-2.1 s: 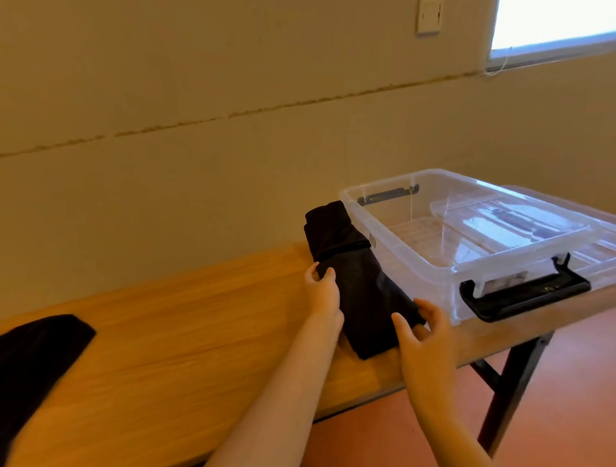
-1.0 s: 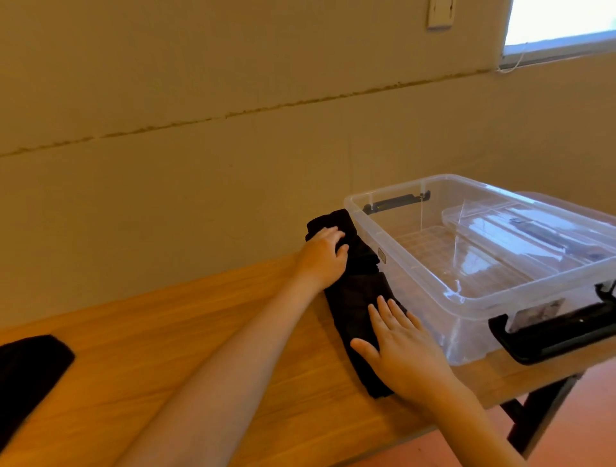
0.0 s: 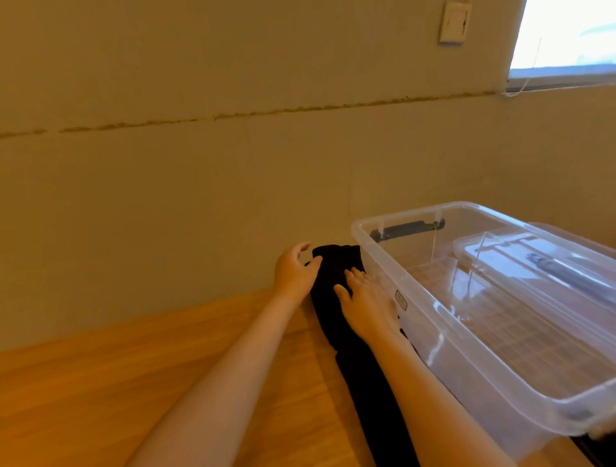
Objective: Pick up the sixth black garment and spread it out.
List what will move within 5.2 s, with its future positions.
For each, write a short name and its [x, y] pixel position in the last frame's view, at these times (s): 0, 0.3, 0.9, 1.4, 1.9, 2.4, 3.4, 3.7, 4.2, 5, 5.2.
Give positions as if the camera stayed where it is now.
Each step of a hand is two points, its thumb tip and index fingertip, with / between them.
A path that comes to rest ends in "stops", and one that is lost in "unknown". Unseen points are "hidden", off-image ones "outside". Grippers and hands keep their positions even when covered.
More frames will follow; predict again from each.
black sleeveless shirt: outside outside outside outside outside outside outside outside outside [148, 407] [172, 399]
left hand: [320, 257]/[315, 247] [332, 259]/[325, 255] [333, 250]/[326, 249] [327, 263]/[322, 263] [327, 260]/[328, 260] [330, 266]/[320, 244] outside outside outside outside outside
right hand: [337, 282]/[347, 264] [335, 283]/[346, 260] [327, 292]/[342, 251] [326, 291]/[335, 259] [328, 295]/[337, 269] [325, 293]/[340, 269] outside outside outside [177, 447]/[176, 394] [229, 410]/[220, 368]

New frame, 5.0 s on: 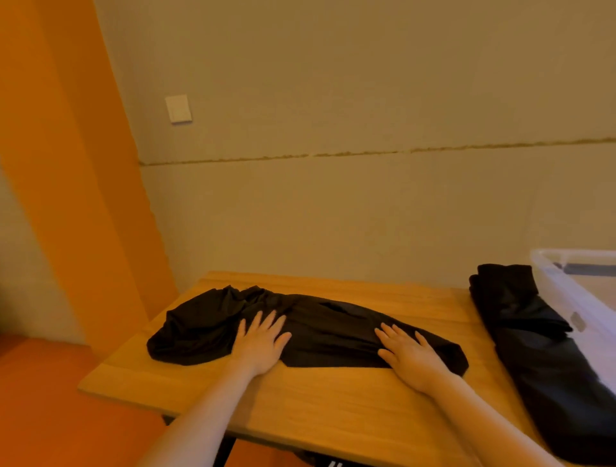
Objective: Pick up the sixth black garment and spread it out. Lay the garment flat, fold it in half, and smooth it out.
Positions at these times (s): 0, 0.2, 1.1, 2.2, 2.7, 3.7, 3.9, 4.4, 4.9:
black sleeveless shirt: [337, 335] [350, 338] [387, 346] [375, 244] [426, 342] [384, 275] [495, 311] [492, 316] [487, 303]
crumpled black garment: [197, 327] [188, 328] [195, 336] [195, 336] [208, 345] [160, 341] [161, 338] [167, 342] [167, 342]
left hand: [289, 329]/[283, 311] [252, 329]/[248, 314] [342, 337]/[343, 353] [339, 64]/[347, 68] [332, 305]/[326, 296] [227, 335]/[219, 317] [233, 335]/[224, 319] [478, 178]/[460, 159] [507, 153]/[500, 154]
right hand: [377, 349]/[374, 323] [408, 345]/[401, 321] [441, 322]/[442, 332] [548, 169]/[578, 165] [510, 141]/[508, 156] [596, 116]/[587, 127] [607, 122]/[600, 132] [481, 137]/[479, 152] [500, 105]/[493, 132]

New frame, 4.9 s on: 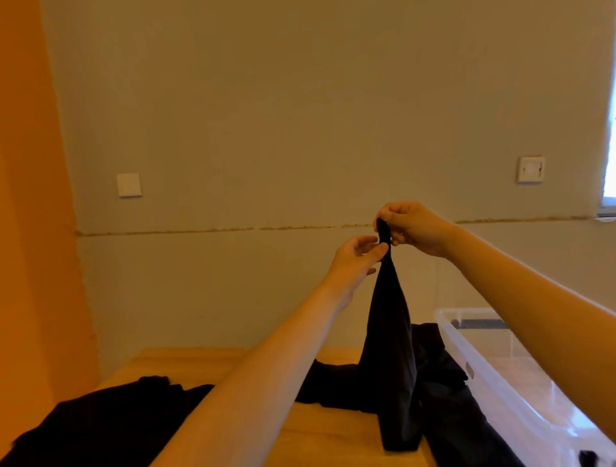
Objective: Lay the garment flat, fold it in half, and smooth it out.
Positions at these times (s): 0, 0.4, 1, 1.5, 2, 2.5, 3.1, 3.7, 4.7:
black sleeveless shirt: [387, 361] [387, 357] [349, 339] [312, 317] [292, 339] [308, 346] [311, 306] [303, 282] [311, 288]
left hand: [385, 244]/[383, 243] [368, 244]/[380, 253] [260, 262]/[255, 274] [244, 228]/[246, 226] [316, 211]/[315, 223] [205, 267]/[201, 276] [189, 193]/[174, 203] [152, 159]/[166, 174] [166, 197]/[162, 205]
right hand: [377, 211]/[374, 229] [382, 240]/[387, 244] [443, 220]/[446, 226] [442, 197]/[436, 201] [301, 242]/[290, 234] [401, 272]/[413, 272] [410, 197]/[418, 200] [398, 178]/[416, 180] [422, 181]/[428, 178]

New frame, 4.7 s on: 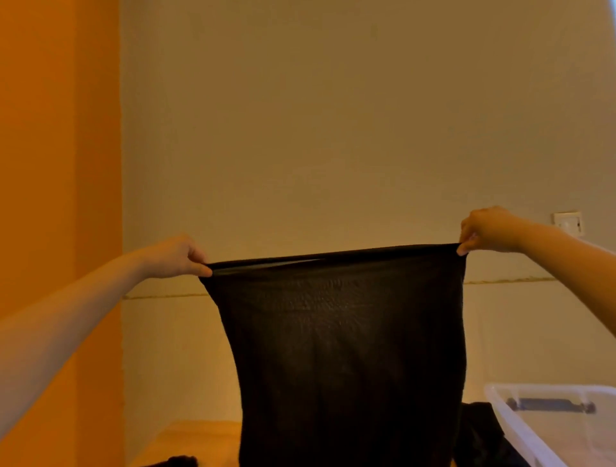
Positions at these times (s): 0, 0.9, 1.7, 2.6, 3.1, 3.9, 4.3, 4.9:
black sleeveless shirt: [348, 364] [358, 376] [326, 355] [333, 349] [327, 314] outside outside outside
left hand: [212, 273]/[208, 281] [227, 293]/[212, 287] [202, 219]/[200, 224] [203, 237]/[207, 237] [242, 243]/[241, 242] outside outside outside
right hand: [452, 251]/[458, 247] [452, 247]/[451, 246] [439, 214]/[434, 214] [441, 224]/[435, 224] [406, 230]/[408, 232] outside outside outside

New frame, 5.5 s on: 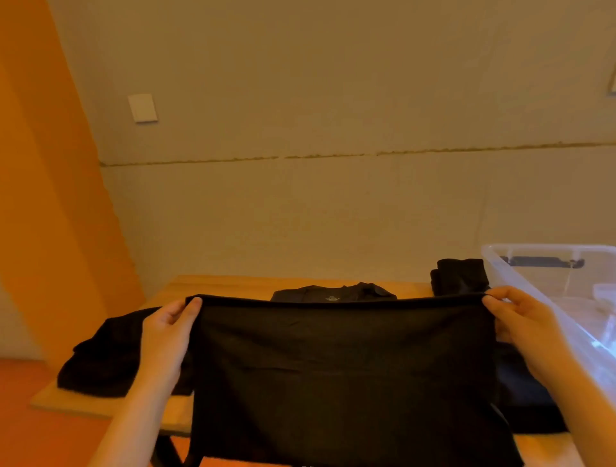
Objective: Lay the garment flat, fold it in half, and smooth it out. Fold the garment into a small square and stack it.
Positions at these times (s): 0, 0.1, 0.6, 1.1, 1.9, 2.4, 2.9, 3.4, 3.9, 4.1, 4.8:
black sleeveless shirt: [342, 371] [337, 360] [332, 330] [333, 331] [341, 384] [344, 340] [327, 315] [331, 334] [326, 351] [326, 345] [330, 346]
left hand: [198, 298]/[208, 310] [217, 282]/[223, 293] [265, 275]/[256, 264] [272, 382]/[260, 345] [198, 441]/[225, 409] [189, 277]/[200, 283] [131, 177]/[147, 181] [233, 245]/[234, 249] [267, 325]/[265, 303] [239, 369]/[231, 355] [254, 386]/[249, 358]
right hand: [475, 282]/[469, 294] [461, 285]/[456, 288] [383, 266]/[395, 252] [405, 388]/[388, 347] outside/[452, 451] [476, 289]/[458, 288] [493, 177]/[486, 184] [404, 241]/[401, 248] [365, 317]/[365, 294] [400, 357]/[410, 333] [421, 368]/[418, 354]

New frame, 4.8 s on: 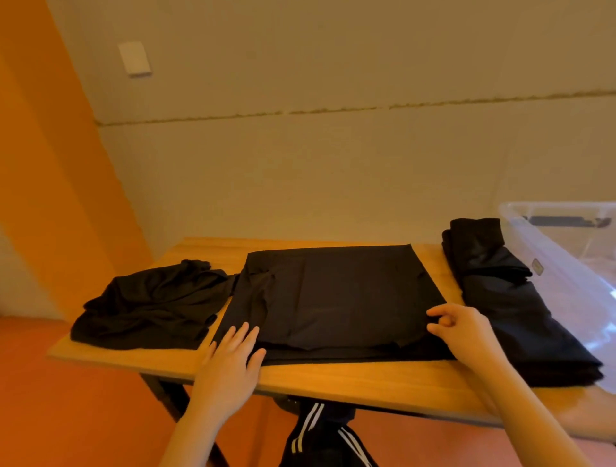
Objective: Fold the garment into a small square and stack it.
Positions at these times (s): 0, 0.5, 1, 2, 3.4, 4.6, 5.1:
black sleeveless shirt: [337, 303] [339, 308] [333, 321] [340, 322] [351, 312] [349, 329] [348, 343]
left hand: [261, 340]/[256, 314] [317, 324]/[311, 296] [290, 299]/[280, 280] [271, 264]/[256, 253] [291, 264]/[282, 252] [274, 413]/[289, 373] [247, 389]/[266, 400]
right hand: [430, 325]/[427, 312] [421, 332]/[428, 331] [360, 296]/[361, 273] [371, 297]/[382, 277] [400, 258]/[412, 248] [414, 396]/[414, 377] [454, 410]/[435, 382]

